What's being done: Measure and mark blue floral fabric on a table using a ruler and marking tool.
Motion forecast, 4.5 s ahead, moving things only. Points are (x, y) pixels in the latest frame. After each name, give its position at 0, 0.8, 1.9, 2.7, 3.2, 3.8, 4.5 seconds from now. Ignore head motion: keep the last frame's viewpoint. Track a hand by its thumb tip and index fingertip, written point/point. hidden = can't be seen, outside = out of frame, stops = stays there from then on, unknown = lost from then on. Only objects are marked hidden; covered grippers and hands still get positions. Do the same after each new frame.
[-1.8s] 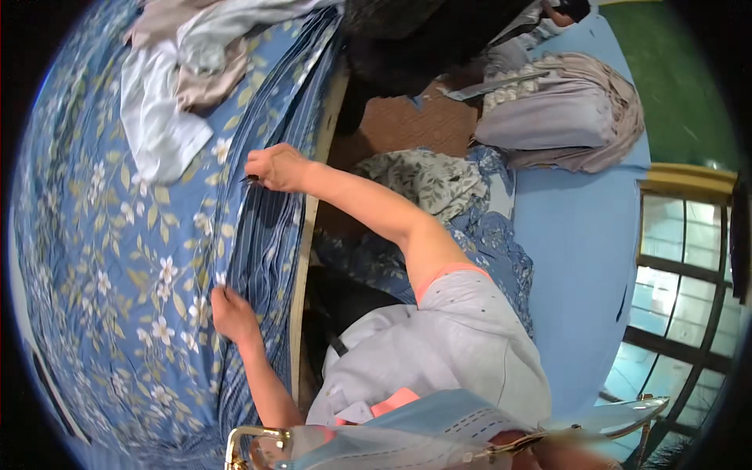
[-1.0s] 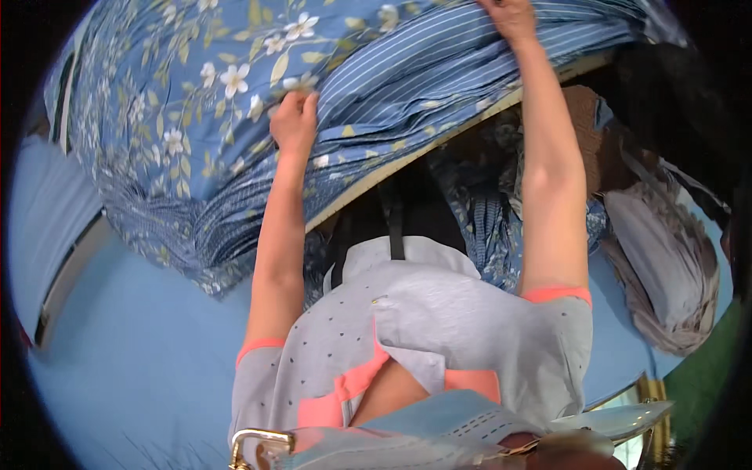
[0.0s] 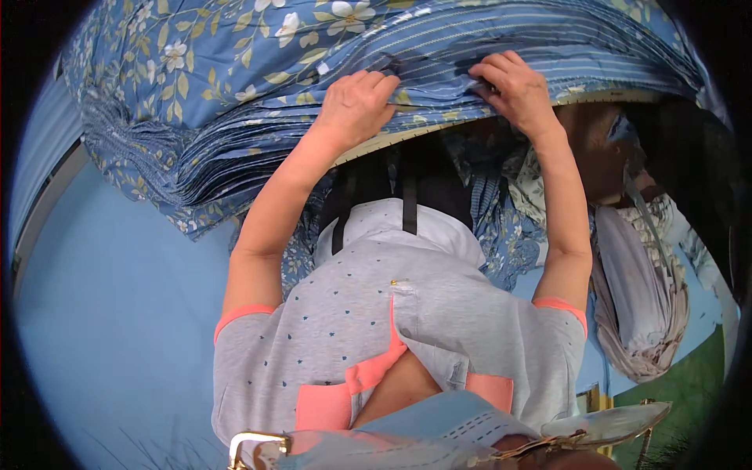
blue floral fabric stack: (288, 65) (273, 72) (348, 5) outside outside outside outside
small black thread snips: (484, 85) outside (605, 36) (566, 25) (603, 79) hidden hidden
left hand: (390, 102)/(395, 85) (345, 52)/(342, 53) (334, 51)/(328, 57) (477, 34)/(493, 13) (507, 31)/(522, 10) (515, 30)/(529, 11) (517, 17)/(527, 0)
right hand: (486, 87)/(478, 71) outside (597, 31)/(603, 27) (561, 18)/(564, 12) (596, 64)/(600, 60) (610, 48)/(609, 52) (599, 105)/(603, 97)

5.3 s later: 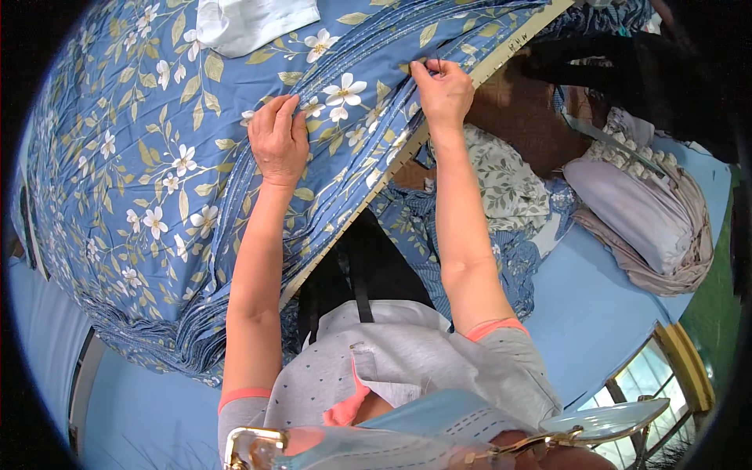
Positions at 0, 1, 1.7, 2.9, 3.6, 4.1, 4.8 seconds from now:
blue floral fabric stack: (211, 170) (201, 161) (223, 122) (232, 112) (222, 105) (228, 95) (229, 93)
small black thread snips: hidden hidden (472, 54) (577, 8) (561, 2) outside (563, 12)
left hand: (299, 114)/(296, 98) (299, 113)/(294, 98) (291, 120)/(287, 106) (275, 133)/(272, 116) (282, 131)/(270, 117) stops
right hand: (411, 66)/(432, 66) (479, 104)/(487, 96) (481, 62)/(472, 37) outside unknown

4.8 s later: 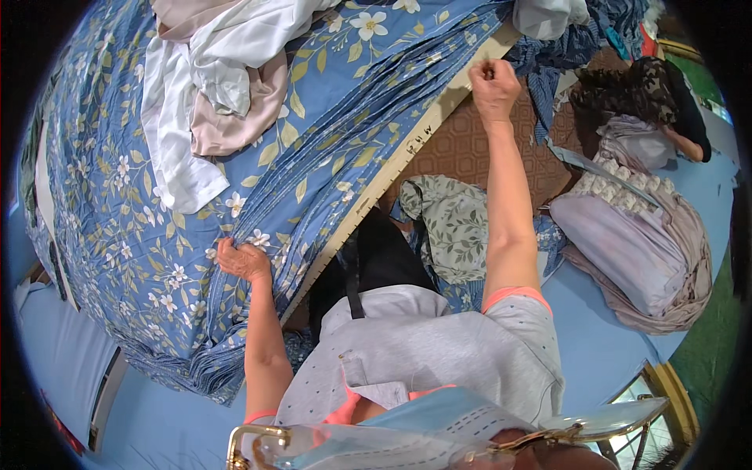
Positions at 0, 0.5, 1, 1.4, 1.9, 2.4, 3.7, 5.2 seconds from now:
blue floral fabric stack: (194, 235) (194, 236) (194, 235) (249, 206) (272, 177) (280, 165) (280, 160) (286, 151)
small black thread snips: (489, 73) (459, 57) (474, 61) (469, 77) (483, 67) (438, 31) (431, 43) (454, 42)
right hand: (477, 65)/(483, 65) (440, 60)/(458, 51) (462, 57)/(471, 58) (457, 71)/(466, 72) (468, 69)/(472, 60) (439, 33)/(431, 20) (435, 47)/(432, 37) (445, 44)/(440, 30)

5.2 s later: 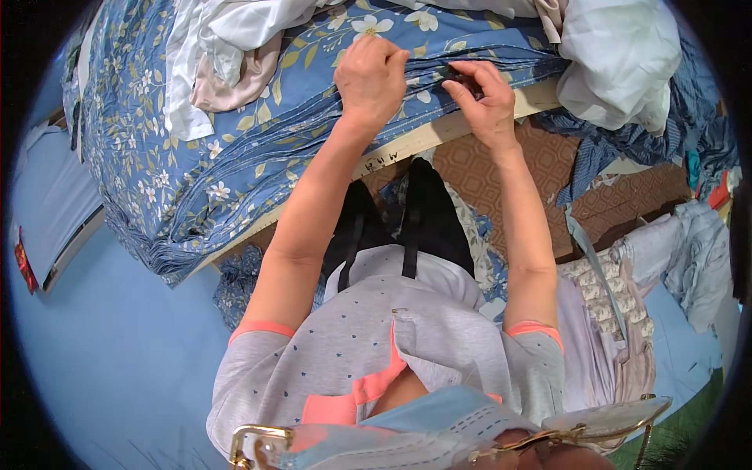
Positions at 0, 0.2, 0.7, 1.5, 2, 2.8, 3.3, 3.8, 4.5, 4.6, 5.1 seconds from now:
blue floral fabric stack: (241, 141) (239, 142) (243, 140) (256, 138) (256, 136) (257, 136) (254, 139) stops
small black thread snips: (463, 81) (458, 80) (508, 89) (481, 90) (475, 86) (507, 116) (491, 116) (519, 122) (492, 90) stops
left hand: (411, 56)/(398, 58) (397, 89)/(390, 94) (468, 78)/(456, 68) (454, 65)/(450, 67) (455, 66)/(451, 70) (472, 171)/(469, 160) (457, 93)/(451, 85) (466, 185)/(465, 181) (463, 85)/(467, 76) (464, 83)/(466, 77) (459, 66)/(454, 63)
right hand: (451, 80)/(455, 62) (449, 85)/(451, 68) (493, 89)/(501, 77) (479, 96)/(489, 82) (471, 92)/(480, 79) (495, 113)/(504, 102) (479, 115)/(489, 101) (505, 120)/(516, 110) (473, 80)/(474, 82) (473, 80)/(474, 83) (471, 86)/(487, 78)

